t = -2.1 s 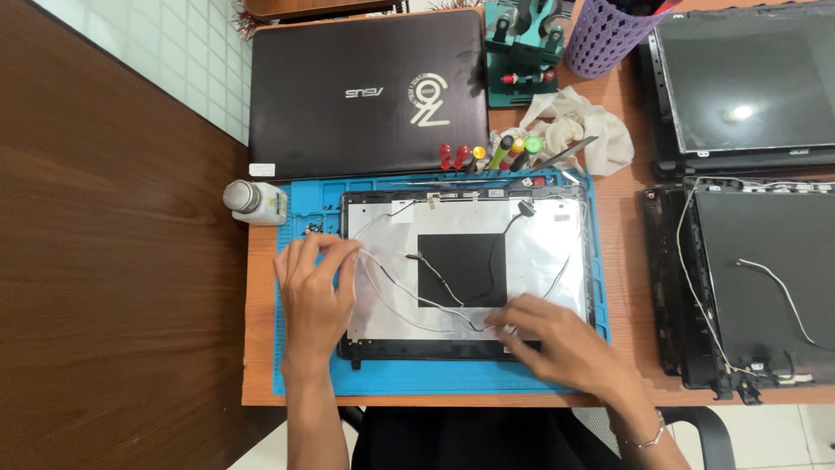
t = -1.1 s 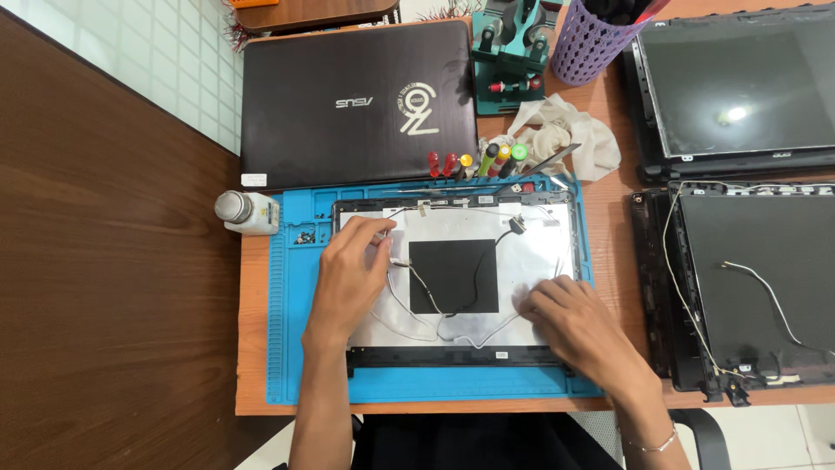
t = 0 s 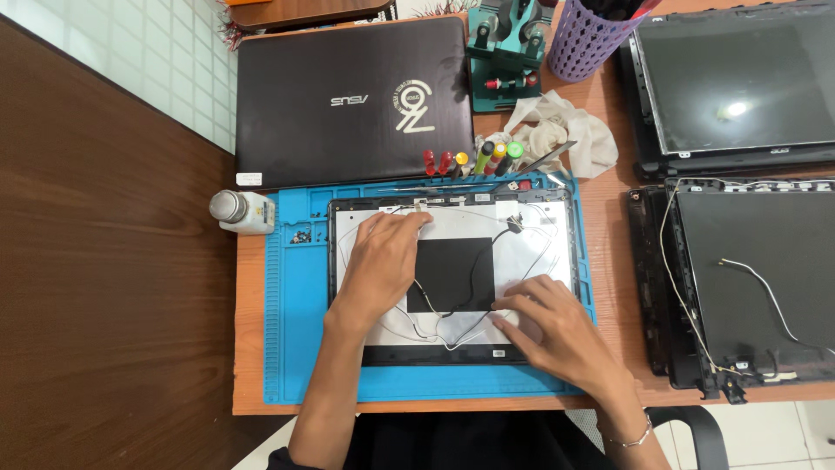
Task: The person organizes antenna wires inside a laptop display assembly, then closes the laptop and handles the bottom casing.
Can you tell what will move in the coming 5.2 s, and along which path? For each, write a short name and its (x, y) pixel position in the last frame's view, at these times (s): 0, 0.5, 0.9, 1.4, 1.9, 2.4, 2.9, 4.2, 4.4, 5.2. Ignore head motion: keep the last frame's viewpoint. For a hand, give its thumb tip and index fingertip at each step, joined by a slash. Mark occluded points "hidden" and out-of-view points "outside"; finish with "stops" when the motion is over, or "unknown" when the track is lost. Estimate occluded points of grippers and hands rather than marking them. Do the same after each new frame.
foil-lined laptop display cover with antenna wires: (451, 278) (451, 278) (451, 278) (451, 278) (451, 278) (447, 285) (449, 287) (454, 306) (458, 308) (476, 299)
left hand: (413, 235)/(427, 220) (406, 237)/(414, 225) (400, 245)/(402, 237) (379, 247)/(382, 239) (313, 273)/(316, 260) (325, 282)/(321, 274) (318, 284)/(319, 274) (277, 287)/(277, 277) (275, 286)/(275, 275) (284, 284)/(281, 277)
right hand: (499, 325)/(501, 308) (524, 292)/(522, 274) (531, 270)/(537, 253) (552, 255)/(564, 225) (574, 255)/(590, 224) (567, 271)/(579, 252) (570, 279)/(575, 253) (608, 300)/(617, 260) (612, 305)/(622, 266) (635, 295)/(646, 257)

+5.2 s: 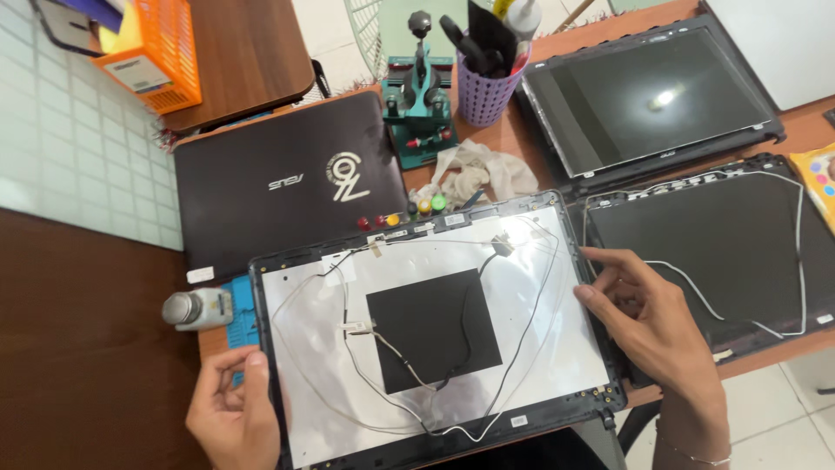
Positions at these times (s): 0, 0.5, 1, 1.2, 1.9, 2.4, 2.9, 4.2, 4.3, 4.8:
foil-lined laptop display cover with antenna wires: (436, 333) (492, 255) (675, 136) (713, 86) (681, 74) (668, 79) (665, 84) (667, 93) stops
left hand: (259, 358)/(255, 351) (283, 264)/(283, 267) (506, 134)/(486, 141) (570, 76)/(549, 87) (572, 78)/(555, 71) (566, 86)/(549, 76) (565, 85)/(550, 78) (444, 131)/(445, 134) (369, 173)/(371, 169) (117, 271)/(142, 264)
right hand: (582, 294)/(585, 257) (685, 201)/(681, 160) outside outside (830, 13)/outside (811, 22)/outside (807, 25)/(799, 16) (738, 71)/(706, 52) (677, 94)/(645, 75) (414, 101)/(406, 95)

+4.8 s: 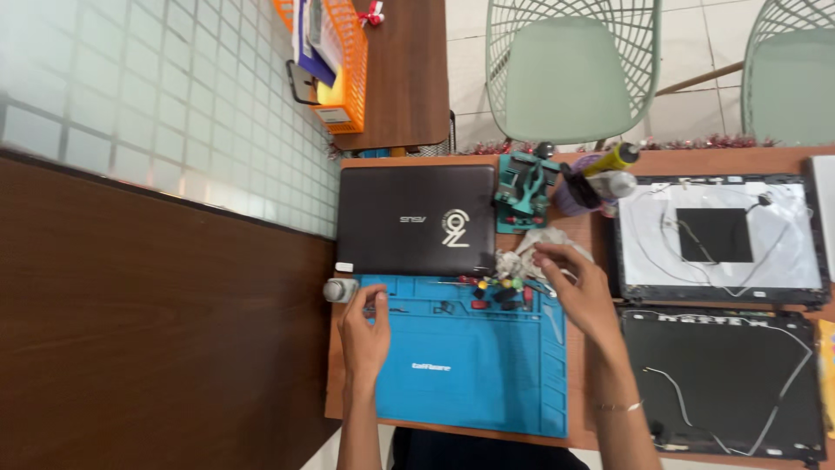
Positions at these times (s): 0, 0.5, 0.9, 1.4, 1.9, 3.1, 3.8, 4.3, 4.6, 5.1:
black ASUS laptop: (416, 219) (414, 220) (416, 218) (416, 223) (409, 221) (413, 272) (475, 352) (467, 377) (469, 368) (464, 357)
left hand: (382, 294)/(384, 287) (350, 235)/(329, 221) (348, 219)/(333, 214) (344, 215)/(336, 221) (334, 208)/(324, 216) (313, 276)/(309, 268) (386, 368)/(371, 343) (391, 372)/(382, 356) (389, 367)/(381, 349) (387, 366)/(380, 341)
right hand: (543, 260)/(539, 246) (485, 232)/(499, 219) (480, 229)/(495, 220) (474, 240)/(494, 218) (469, 246)/(491, 217) (532, 311)/(545, 278) (607, 388)/(586, 366) (566, 396)/(559, 376) (552, 403)/(565, 348) (540, 411)/(550, 342)

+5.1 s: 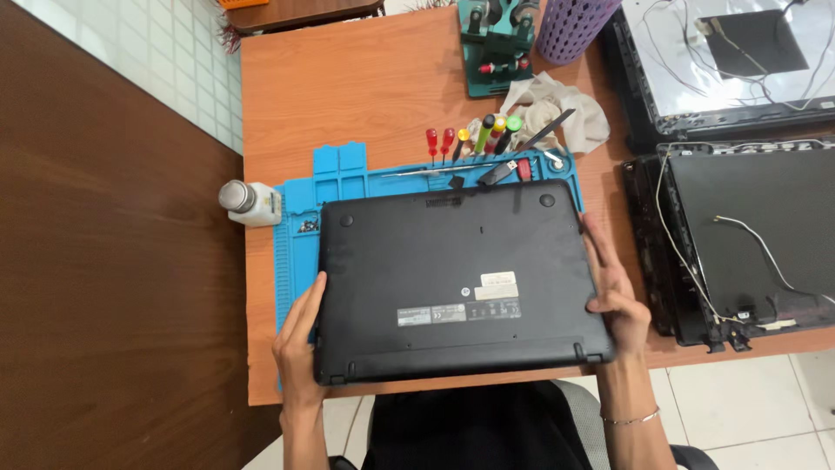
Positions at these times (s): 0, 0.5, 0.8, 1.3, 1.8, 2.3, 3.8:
left hand: (338, 319)/(319, 275) (334, 322)/(318, 282) (318, 314)/(316, 286) (335, 314)/(315, 282) (340, 313)/(319, 280) (339, 309)/(320, 277) (332, 314)/(314, 286)
right hand: (603, 315)/(585, 215) (572, 276)/(577, 219) (562, 268)/(575, 221) (558, 265)/(573, 220) (561, 262)/(576, 216) (560, 262)/(576, 217) (558, 282)/(579, 241)

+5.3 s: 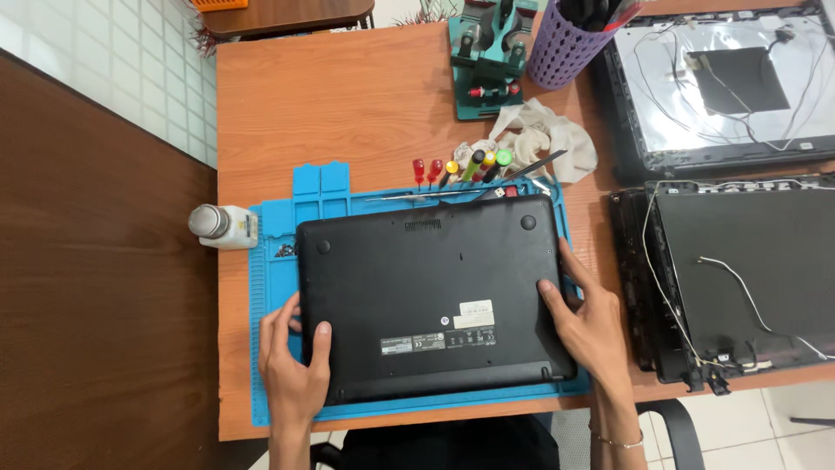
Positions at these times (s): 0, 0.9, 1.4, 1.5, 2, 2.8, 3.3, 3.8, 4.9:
left hand: (326, 325)/(298, 294) (309, 315)/(289, 290) (330, 301)/(293, 276) (333, 301)/(295, 275) (334, 294)/(297, 266) (344, 279)/(303, 270) (343, 256)/(299, 269) (343, 254)/(303, 271) (485, 405)/(479, 335)
right hand: (544, 287)/(565, 243) (543, 287)/(551, 264) (548, 280)/(551, 265) (544, 276)/(550, 268) (537, 282)/(552, 278) (539, 267)/(561, 276) (535, 267)/(557, 276) (561, 268)/(555, 272) (569, 294)/(563, 315)

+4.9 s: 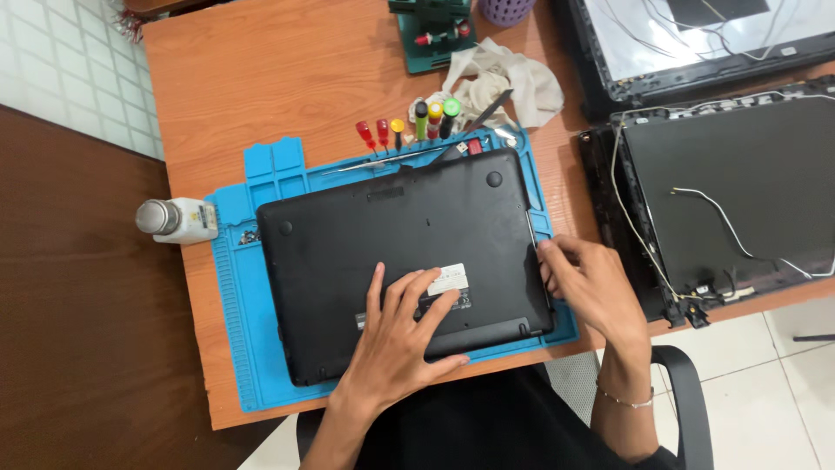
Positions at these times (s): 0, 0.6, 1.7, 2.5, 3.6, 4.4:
left hand: (467, 363)/(454, 296) (474, 359)/(474, 315) (539, 228)/(529, 211) (538, 224)/(533, 203) (257, 257)/(262, 242) (279, 321)/(283, 302)
right hand: (544, 242)/(540, 264) (543, 253)/(537, 266) (550, 253)/(553, 245) (534, 253)/(536, 236) (539, 208)/(547, 196) (536, 226)/(548, 203)

